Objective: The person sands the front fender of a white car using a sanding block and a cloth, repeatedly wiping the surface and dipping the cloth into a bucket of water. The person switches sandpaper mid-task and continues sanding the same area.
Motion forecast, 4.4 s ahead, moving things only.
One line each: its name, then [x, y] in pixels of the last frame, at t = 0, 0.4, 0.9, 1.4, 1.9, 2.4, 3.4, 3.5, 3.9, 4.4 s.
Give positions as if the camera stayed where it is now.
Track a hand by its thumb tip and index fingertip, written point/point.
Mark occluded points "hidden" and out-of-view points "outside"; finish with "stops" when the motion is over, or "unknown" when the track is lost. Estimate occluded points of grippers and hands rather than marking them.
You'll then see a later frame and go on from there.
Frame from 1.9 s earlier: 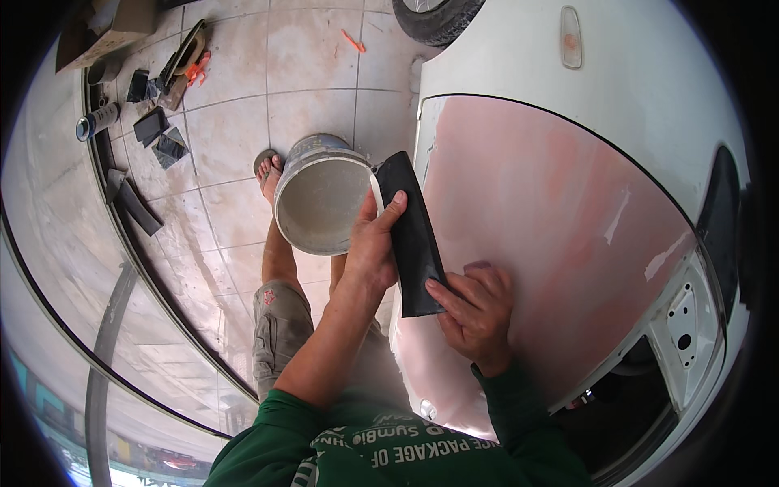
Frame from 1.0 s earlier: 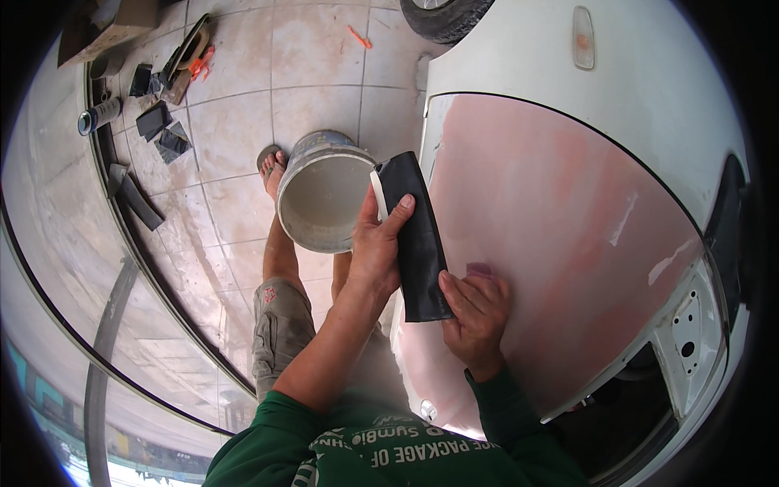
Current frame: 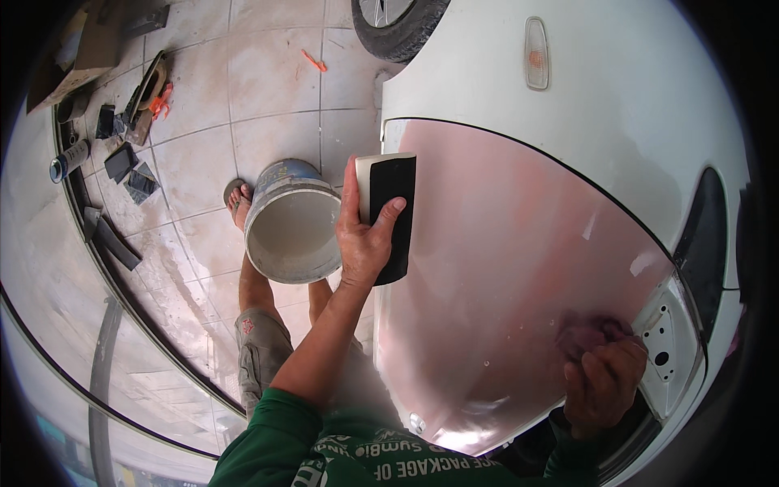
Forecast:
sanding block wrapped in black sandpaper: [387, 217] [404, 186] [412, 184] [431, 181] [419, 178] [394, 175] [417, 183] [421, 189] [412, 181] [399, 175]
pink cloth: [592, 337] [596, 324] [599, 311] [599, 321] [596, 325] [597, 316] [591, 315] [590, 314] [591, 312] [593, 319]
left hand: [400, 198]/[350, 158] [416, 166]/[372, 133] [417, 165]/[373, 128] [439, 176]/[393, 137] [428, 168]/[382, 132] [399, 158]/[361, 129] [422, 162]/[379, 124] [428, 167]/[383, 131] [419, 162]/[376, 128] [402, 155]/[362, 122]
right hand: [555, 372]/[578, 351] [578, 346]/[597, 324] [589, 310]/[590, 321] [592, 329]/[593, 336] [600, 361]/[599, 346] [596, 331]/[600, 319] [594, 343]/[598, 335] [596, 342]/[595, 339] [596, 345]/[600, 337] [584, 340]/[593, 340]

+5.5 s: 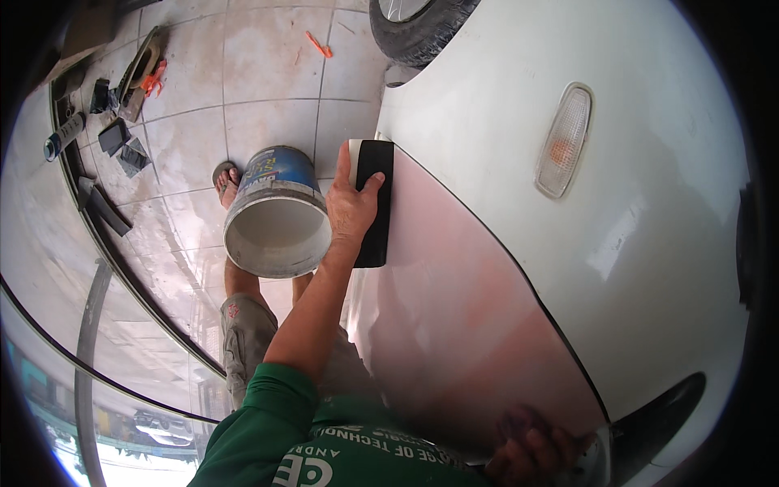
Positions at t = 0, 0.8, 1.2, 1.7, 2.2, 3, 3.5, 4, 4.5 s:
sanding block wrapped in black sandpaper: [371, 201] [416, 258] [389, 233] [443, 273] [373, 195] [449, 280] [429, 248] [393, 226] [372, 205]
left hand: [380, 176]/[344, 139] [429, 248]/[386, 192] [402, 212]/[362, 165] [455, 290]/[421, 221] [379, 175]/[347, 139] [457, 293]/[422, 231] [435, 256]/[397, 198] [403, 205]/[363, 160] [381, 181]/[344, 144]

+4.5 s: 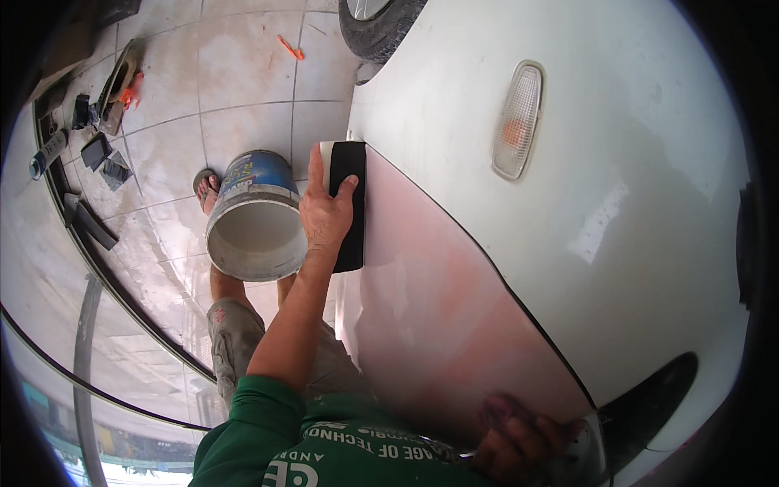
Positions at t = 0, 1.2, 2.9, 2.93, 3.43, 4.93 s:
sanding block wrapped in black sandpaper: [346, 203] [387, 248] [399, 263] [413, 273] [360, 225] [345, 193]
left hand: [354, 179]/[315, 146] [395, 235]/[348, 184] [409, 257]/[360, 200] [419, 273]/[371, 213] [366, 203]/[325, 163] [354, 175]/[318, 142]

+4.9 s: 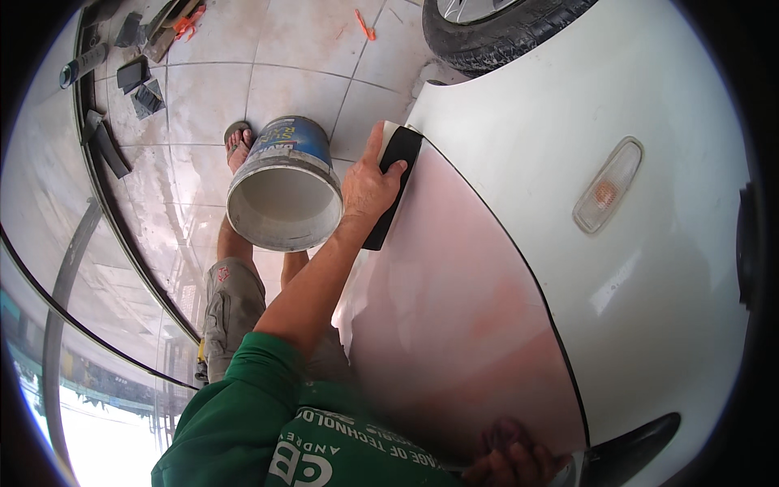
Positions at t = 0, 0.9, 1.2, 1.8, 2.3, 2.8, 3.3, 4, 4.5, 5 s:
sanding block wrapped in black sandpaper: [391, 185] [441, 236] [393, 186] [412, 209] [458, 261] [453, 284] [406, 224] [422, 254] [426, 263] [418, 238]
left hand: [405, 170]/[378, 126] [446, 245]/[423, 178] [405, 174]/[381, 130] [420, 196]/[395, 141] [455, 268]/[437, 203] [454, 282]/[429, 216] [422, 205]/[395, 149] [445, 243]/[410, 181] [446, 246]/[411, 183] [436, 225]/[403, 167]
right hand: [486, 470]/[499, 451] [483, 471]/[498, 452] [488, 472]/[501, 454] [496, 468]/[503, 449] [492, 462]/[497, 451] [489, 457]/[491, 457] [506, 457]/[502, 458] stops

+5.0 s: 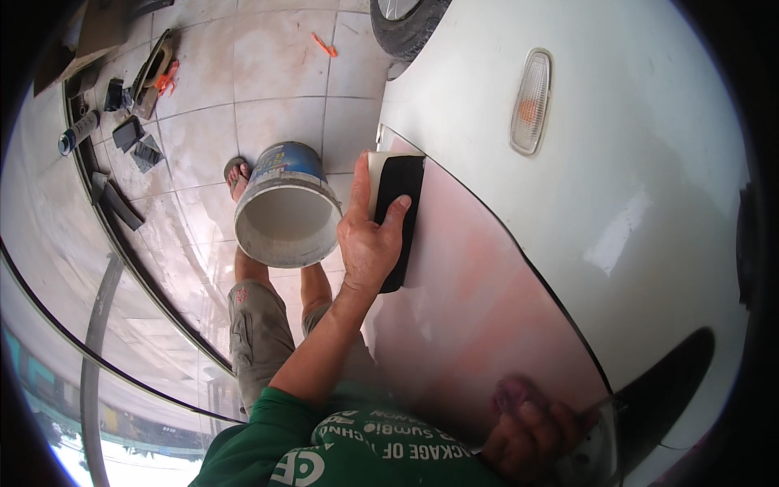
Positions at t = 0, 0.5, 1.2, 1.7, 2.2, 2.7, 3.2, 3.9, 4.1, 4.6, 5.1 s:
sanding block wrapped in black sandpaper: [394, 219] [384, 206] [438, 238] [405, 219] [372, 177] [434, 232] [382, 287] [243, 252] [227, 250] [235, 259] [239, 253]
pink cloth: [517, 396] [517, 396] [519, 395] [518, 396] [517, 396] [520, 395] [521, 389] [301, 257] [278, 215] [284, 245] [532, 230]
left hand: [409, 204]/[366, 159] [397, 190]/[356, 146] [444, 247]/[401, 182] [413, 206]/[374, 157] [380, 157]/[346, 126] [442, 252]/[401, 191] [379, 260]/[386, 202] [238, 236]/[233, 206] [223, 237]/[217, 212] [232, 247]/[228, 219] [239, 240]/[232, 213]
right hand: [516, 424]/[514, 424] [513, 426]/[516, 420] [517, 426]/[517, 422] [521, 431]/[518, 417] [515, 423]/[519, 407] [513, 427]/[519, 417] [513, 412]/[522, 403] [293, 263]/[306, 241] [275, 219]/[288, 201] [282, 254]/[278, 237] [495, 231]/[505, 199]

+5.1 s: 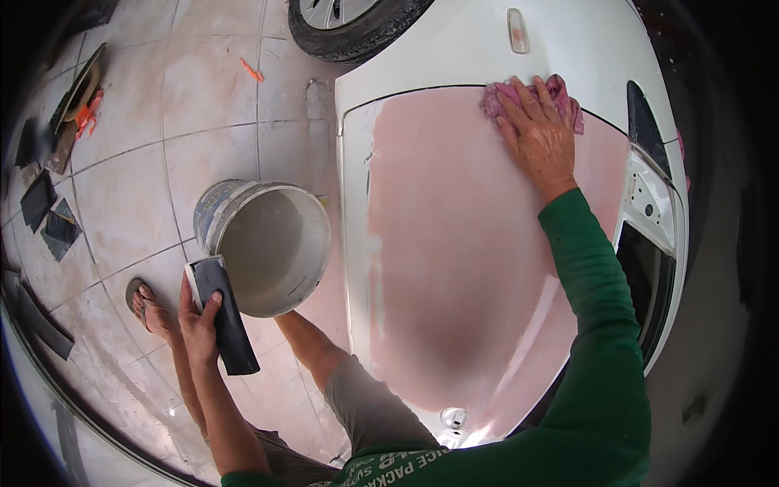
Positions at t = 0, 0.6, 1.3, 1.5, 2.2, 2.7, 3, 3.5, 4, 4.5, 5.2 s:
sanding block wrapped in black sandpaper: [223, 315] [229, 327] [244, 324] [236, 330] [258, 310] [224, 269] [259, 283] [393, 155] [404, 160] [507, 134] [521, 141]
pink cloth: [529, 105] [371, 140] [292, 258] [269, 299] [586, 126] [608, 222] [609, 227] [599, 223] [605, 223] [604, 224] [599, 236]
left hand: [219, 293]/[194, 268] [226, 306]/[199, 280] [249, 311]/[222, 274] [240, 314]/[215, 277] [264, 291]/[239, 253] [228, 233]/[215, 221] [259, 259]/[242, 238] [397, 132]/[350, 100] [402, 134]/[356, 104] [500, 140]/[470, 90] [518, 148]/[478, 95]
right hand: [505, 123]/[504, 98] [357, 166]/[354, 157] [239, 266]/[245, 259] [246, 293]/[256, 296] [565, 139]/[569, 118] [597, 242]/[600, 222] [596, 254]/[599, 239] [584, 239]/[597, 235] [589, 230]/[599, 233] [593, 231]/[596, 226] [579, 247]/[594, 244]

